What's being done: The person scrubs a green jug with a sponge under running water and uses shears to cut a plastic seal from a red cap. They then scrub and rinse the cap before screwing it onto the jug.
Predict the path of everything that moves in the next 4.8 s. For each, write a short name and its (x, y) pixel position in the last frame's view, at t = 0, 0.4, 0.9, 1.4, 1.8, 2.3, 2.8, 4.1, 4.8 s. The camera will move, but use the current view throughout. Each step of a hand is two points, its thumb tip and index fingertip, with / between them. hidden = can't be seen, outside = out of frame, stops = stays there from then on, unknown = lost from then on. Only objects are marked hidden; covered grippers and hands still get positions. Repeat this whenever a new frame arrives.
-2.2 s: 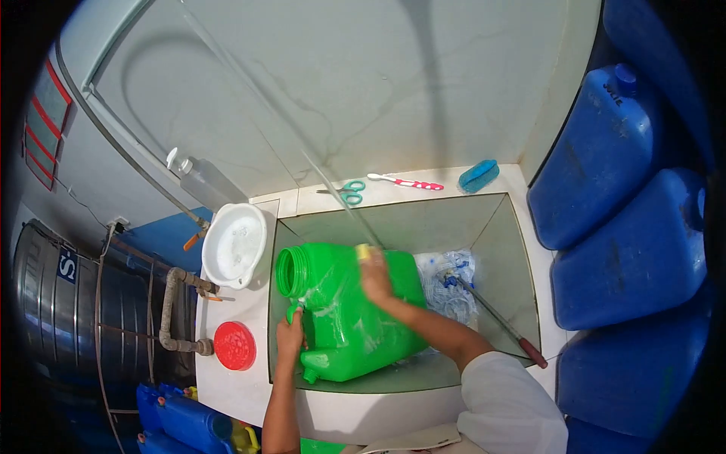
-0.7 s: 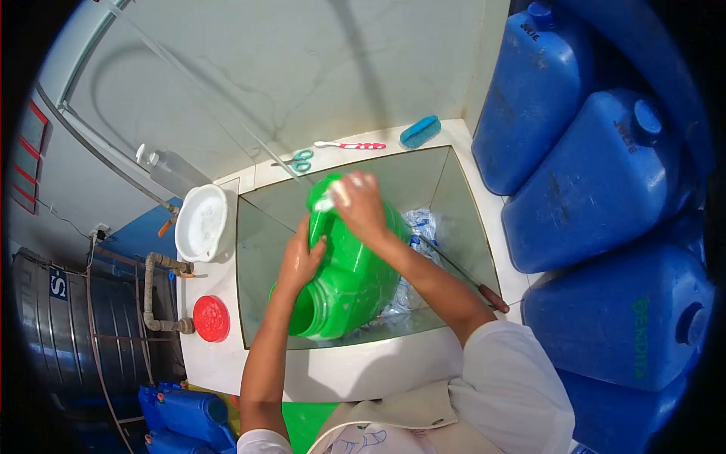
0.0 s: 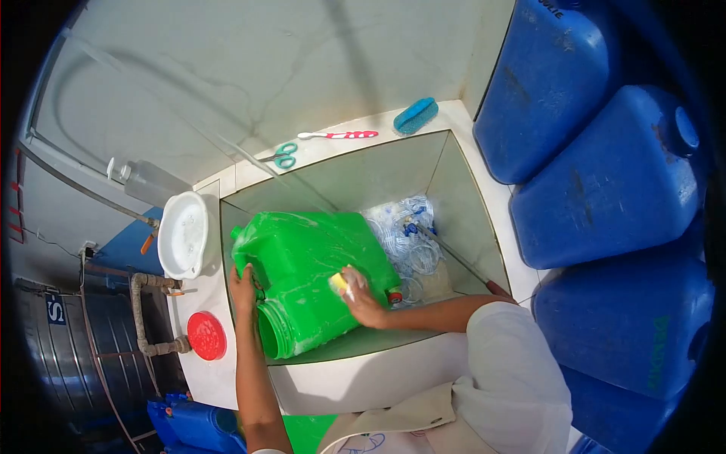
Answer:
green plastic jug: (314, 278) (328, 281) (338, 264) (336, 265) (328, 289) (354, 373) (368, 412) (358, 345) (353, 353)
yellow sponge: (339, 283) (367, 253) (399, 219) (322, 163) (321, 219) hidden hidden (426, 322) (287, 289)
left hand: (250, 262)/(247, 257) (244, 254)/(241, 250) (251, 251)/(251, 261) (290, 249)/(268, 256) (302, 282)/(294, 276) (382, 402)/(378, 401) (390, 451)/outside (366, 366)/(364, 362) (367, 383)/(364, 385)
right hand: (347, 281)/(354, 264) (399, 250)/(405, 257) (396, 224)/(398, 224) (337, 165)/(334, 164) (344, 219)/(340, 202) (387, 321)/(391, 320) (322, 277)/(324, 266) (431, 331)/(425, 328) (390, 324)/(383, 316)

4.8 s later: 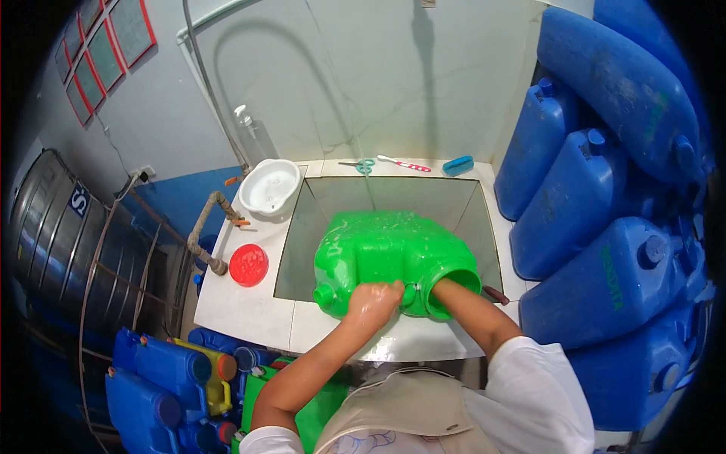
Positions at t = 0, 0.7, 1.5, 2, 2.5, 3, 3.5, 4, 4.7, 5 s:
green plastic jug: (392, 261) (370, 239) (359, 236) (365, 228) (378, 217) (376, 216) (359, 229) (359, 236) (384, 219) (369, 226)
yellow sponge: (351, 230) (276, 174) (272, 185) stops
left hand: (392, 293)/(389, 293) (359, 233)/(353, 222) (340, 223)/(334, 227) (344, 214)/(336, 214) (370, 187)/(364, 176) (360, 188)/(359, 177) (337, 214)/(329, 209) (326, 218)/(318, 220) (370, 183)/(360, 175) (348, 193)/(341, 209)
right hand: (411, 282)/(405, 280) (288, 167)/(286, 164) (351, 152)/(349, 155) (356, 148)/(351, 152) (349, 145)/(346, 151) (355, 148)/(351, 150) (354, 149)/(351, 151) (357, 153)/(353, 159) (354, 149)/(349, 152) (357, 152)/(358, 156)

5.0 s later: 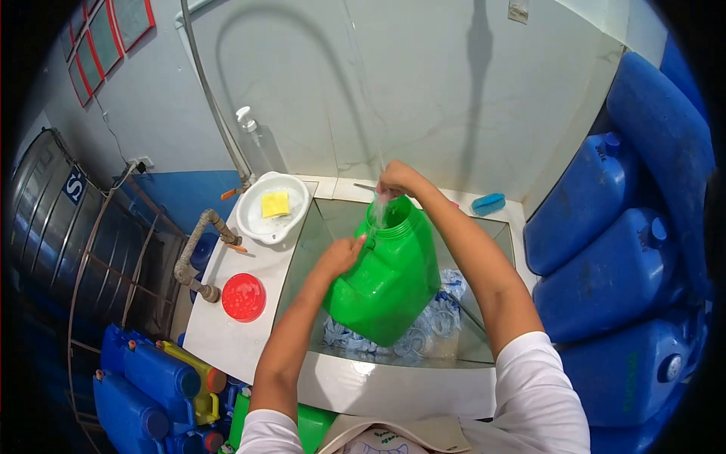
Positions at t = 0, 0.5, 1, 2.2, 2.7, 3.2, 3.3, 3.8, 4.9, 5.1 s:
green plastic jug: (386, 275) (382, 286) (329, 246) (365, 239) (460, 233) (405, 274) (405, 278) (390, 281) (396, 264) (402, 266)
left hand: (365, 234)/(355, 249) (328, 276)/(338, 274) (269, 325)/(292, 319) (165, 291)/(182, 239) (560, 217)/(527, 133) (347, 220)/(327, 196) (389, 253)/(369, 225) (373, 261)/(360, 253) (381, 224)/(370, 210) (395, 223)/(385, 208)
right hand: (382, 186)/(381, 190) (374, 247)/(371, 221) (323, 114)/(345, 102) (441, 217)/(441, 206) (426, 254)/(424, 248) (461, 224)/(472, 207) (419, 232)/(430, 205) (379, 189)/(379, 190) (374, 175)/(367, 182) (375, 175)/(371, 182)

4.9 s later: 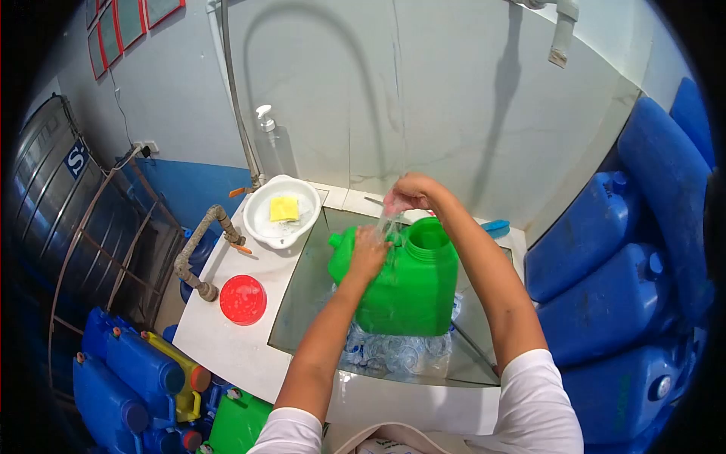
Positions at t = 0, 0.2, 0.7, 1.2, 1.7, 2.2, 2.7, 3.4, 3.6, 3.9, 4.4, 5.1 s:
green plastic jug: (403, 281) (410, 284) (391, 299) (353, 277) (287, 236) (288, 235) (310, 235) (332, 252) (386, 267) (458, 271) (452, 255) (400, 300)
left hand: (392, 240)/(383, 225) (408, 241)/(398, 225) (385, 254)/(378, 266) (293, 302)/(307, 306) (200, 337)/(229, 323) (198, 333)/(221, 318) (211, 332)/(234, 318) (169, 319)/(193, 291) (232, 287)/(233, 218) (558, 287)/(521, 187) (370, 201)/(341, 159) (384, 280)/(372, 271)
right hand: (393, 192)/(386, 198) (394, 192)/(389, 198) (388, 258)/(384, 240) (357, 184)/(365, 148) (369, 108)/(389, 105) (368, 103)/(392, 107) (367, 113)/(394, 117) (418, 193)/(423, 187) (432, 257)/(432, 251) (425, 282)/(424, 279) (492, 258)/(488, 257) (393, 229)/(392, 225)

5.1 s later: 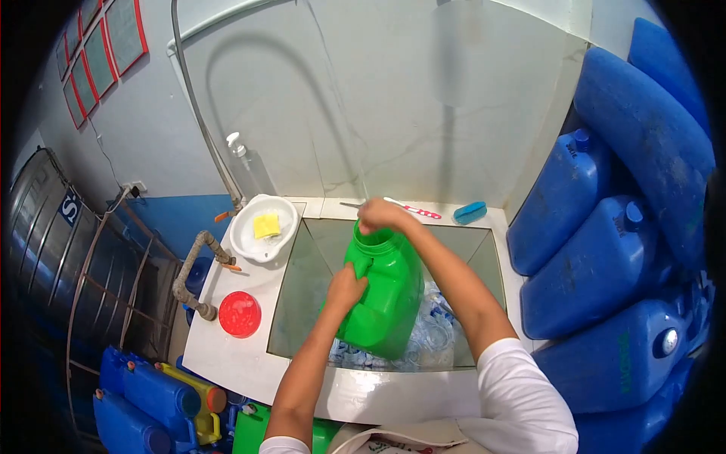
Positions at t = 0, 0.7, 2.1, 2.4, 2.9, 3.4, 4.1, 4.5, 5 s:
green plastic jug: (381, 293) (374, 287) (332, 278) (308, 253) (297, 276) (270, 265) (298, 250) (329, 241) (420, 230)
left hand: (363, 276)/(351, 269) (351, 272)/(339, 264) (286, 308)/(301, 309) (258, 335)/(281, 326) (222, 362)/(241, 357) (197, 355)/(215, 347) (222, 343)/(239, 339) (193, 270)/(190, 234) (231, 250)/(230, 249)
right hand: (363, 227)/(363, 223) (361, 196)/(357, 202) (328, 211)/(317, 180) (303, 128)/(314, 112) (305, 146)/(327, 138) (296, 137)/(324, 131) (311, 138)/(337, 135) (426, 220)/(411, 221) (424, 272)/(409, 270)

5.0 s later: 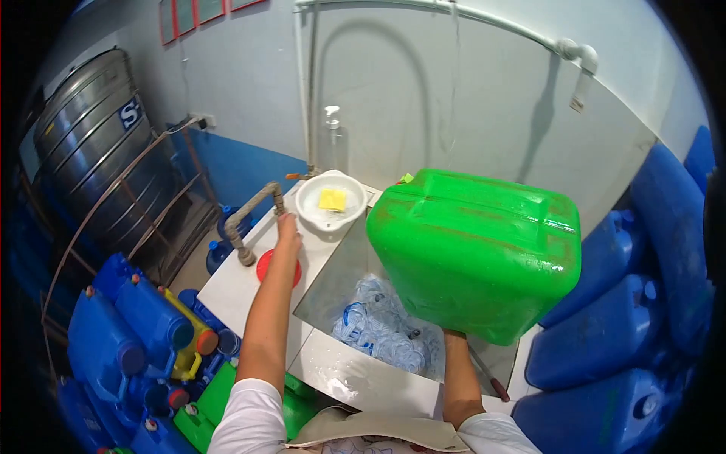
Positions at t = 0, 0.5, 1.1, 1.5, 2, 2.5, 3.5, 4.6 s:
green plastic jug: (474, 252) (484, 263) (491, 272) (486, 273) (476, 273) (476, 273) (472, 272) (490, 224)
left hand: (294, 209)/(292, 207) (275, 193)/(279, 192) (277, 196)/(277, 191) (284, 198)/(279, 194) (287, 199)/(276, 190) (288, 199)/(274, 189) (289, 202)/(278, 192) (330, 215)/(343, 203)
right hand: (465, 290)/(453, 284) (468, 296)/(456, 289) (466, 302)/(454, 294) (465, 303)/(453, 295) (465, 304)/(453, 295) (466, 303)/(455, 294) (464, 301)/(454, 290) (471, 283)/(469, 268)

